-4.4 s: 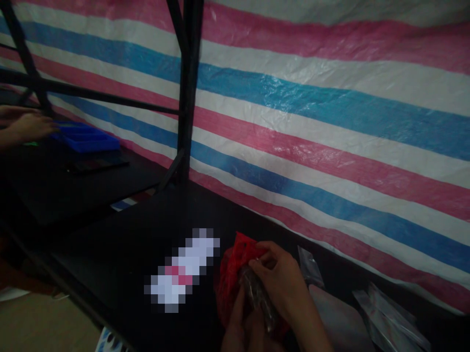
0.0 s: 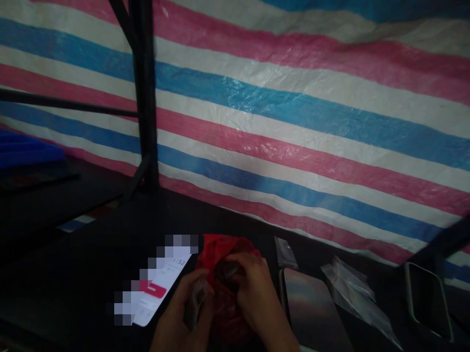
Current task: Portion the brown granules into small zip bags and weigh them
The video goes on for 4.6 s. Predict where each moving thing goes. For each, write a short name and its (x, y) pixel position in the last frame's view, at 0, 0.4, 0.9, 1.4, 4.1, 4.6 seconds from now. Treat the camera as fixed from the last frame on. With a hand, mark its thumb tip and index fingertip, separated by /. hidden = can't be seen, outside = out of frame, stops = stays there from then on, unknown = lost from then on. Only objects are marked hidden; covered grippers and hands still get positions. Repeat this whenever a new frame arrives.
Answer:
small clear zip bag: (196, 301) (192, 298) (214, 295) (213, 296) (327, 315) (300, 309)
small clear plastic scoop cup: (231, 271) (232, 271) (232, 281) (225, 282) (234, 263) (234, 263)
left hand: (212, 286)/(206, 274) (206, 281)/(201, 267) (222, 279)/(221, 273) (221, 282)/(217, 270) unknown
right hand: (242, 280)/(223, 262) (244, 277)/(229, 257) (244, 290)/(221, 279) (235, 291)/(207, 281) (342, 289)/(333, 298) (319, 290)/(313, 301)

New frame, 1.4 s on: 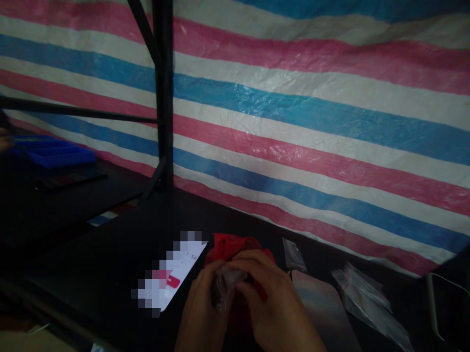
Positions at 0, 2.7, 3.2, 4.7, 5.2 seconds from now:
small clear zip bag: (222, 290) (336, 320) (308, 310) (301, 294) (266, 240)
small clear plastic scoop cup: (234, 277) (243, 261) stops
right hand: (244, 285)/(218, 273) (353, 294)/(344, 303) (328, 291)/(321, 302) (310, 268)/(304, 273) (277, 226)/(282, 221)

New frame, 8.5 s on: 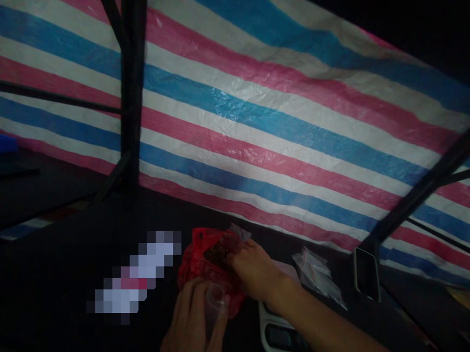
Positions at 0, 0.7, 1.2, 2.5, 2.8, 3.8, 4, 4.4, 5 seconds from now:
small clear zip bag: hidden (196, 294) (209, 275) (193, 272) (194, 272) (200, 267) (203, 268) (204, 265) (191, 271)
small clear plastic scoop cup: hidden (224, 263) (227, 261) (235, 255) (244, 245) (220, 251) (214, 259) (214, 254) hidden
right hand: (239, 278)/(229, 269) (230, 280)/(217, 268) (230, 271)/(222, 255) (245, 257)/(230, 255) (250, 252)/(235, 244) (224, 259)/(215, 246) (222, 267)/(207, 253) (223, 257)/(202, 248) (241, 273)/(224, 263)

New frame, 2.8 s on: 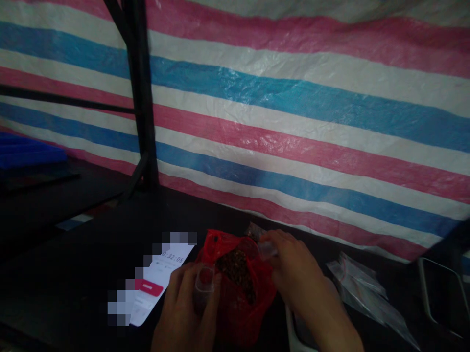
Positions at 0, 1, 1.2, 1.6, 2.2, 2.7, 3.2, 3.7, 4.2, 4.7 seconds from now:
small clear zip bag: (204, 287) (211, 280) (214, 281) (213, 279) (200, 284) (189, 279) (202, 281) (216, 288) (213, 283) (204, 284)
small clear plastic scoop cup: (266, 250) (237, 257) (229, 269) (229, 263) hidden hidden (242, 267) (236, 273) (238, 264) hidden
left hand: (214, 271)/(207, 268) (219, 273)/(212, 262) (218, 276)/(216, 263) (221, 267)/(217, 268) (205, 267)/(202, 269) (210, 271)/(204, 262) (221, 268)/(211, 263) (222, 277)/(222, 270) (224, 270)/(219, 269) (212, 274)/(213, 277)
right hand: (274, 260)/(254, 248) (242, 268)/(231, 251) (239, 280)/(220, 263) (240, 268)/(214, 256) (264, 284)/(243, 269) (242, 283)/(225, 260) (249, 272)/(233, 258) (244, 286)/(221, 269) (248, 273)/(225, 261) (247, 287)/(224, 272)

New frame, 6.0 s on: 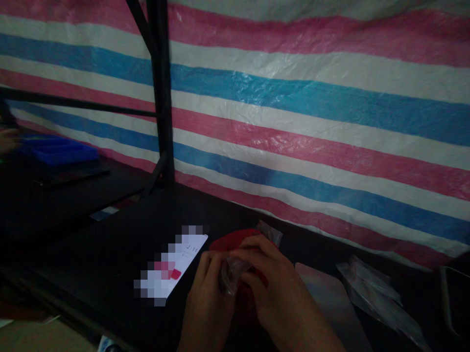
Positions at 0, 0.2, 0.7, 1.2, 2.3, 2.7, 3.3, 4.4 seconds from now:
small clear zip bag: (228, 278) (224, 275) (208, 265) (207, 264) (220, 266) (234, 262) (323, 289) (339, 309)
small clear plastic scoop cup: (239, 266) (256, 263) (247, 262) (239, 261) (245, 268) hidden hidden (253, 268)
left hand: (231, 269)/(234, 266) (230, 265)/(230, 264) (222, 256)/(219, 257) (223, 254)/(217, 258) (229, 259)/(222, 250) (237, 263)/(231, 242) (255, 281)/(253, 257) (268, 294)/(283, 290)
right hand: (249, 275)/(218, 263) (260, 269)/(240, 258) (248, 276)/(231, 265) (245, 268)/(238, 254) (251, 271)/(238, 257) (250, 255)/(241, 257) (332, 258)/(330, 269) (342, 281)/(335, 285)

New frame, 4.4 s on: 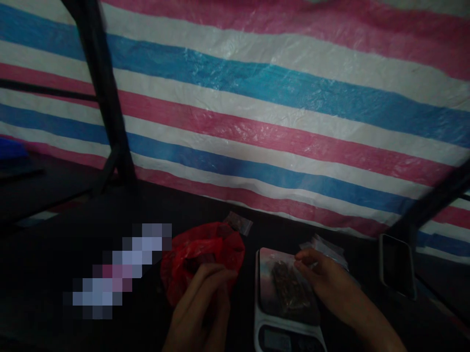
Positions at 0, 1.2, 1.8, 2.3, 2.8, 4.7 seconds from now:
small clear zip bag: (291, 286) (278, 275) (206, 261) (205, 263) (202, 261) (206, 262)
left hand: (217, 284)/(231, 277) (216, 294)/(235, 292) (190, 287)/(190, 266) unknown
right hand: (294, 260)/(290, 265) (277, 250)/(279, 243) (209, 240)/(203, 234) (206, 242)/(199, 236) (207, 241)/(200, 233) (209, 245)/(201, 234)

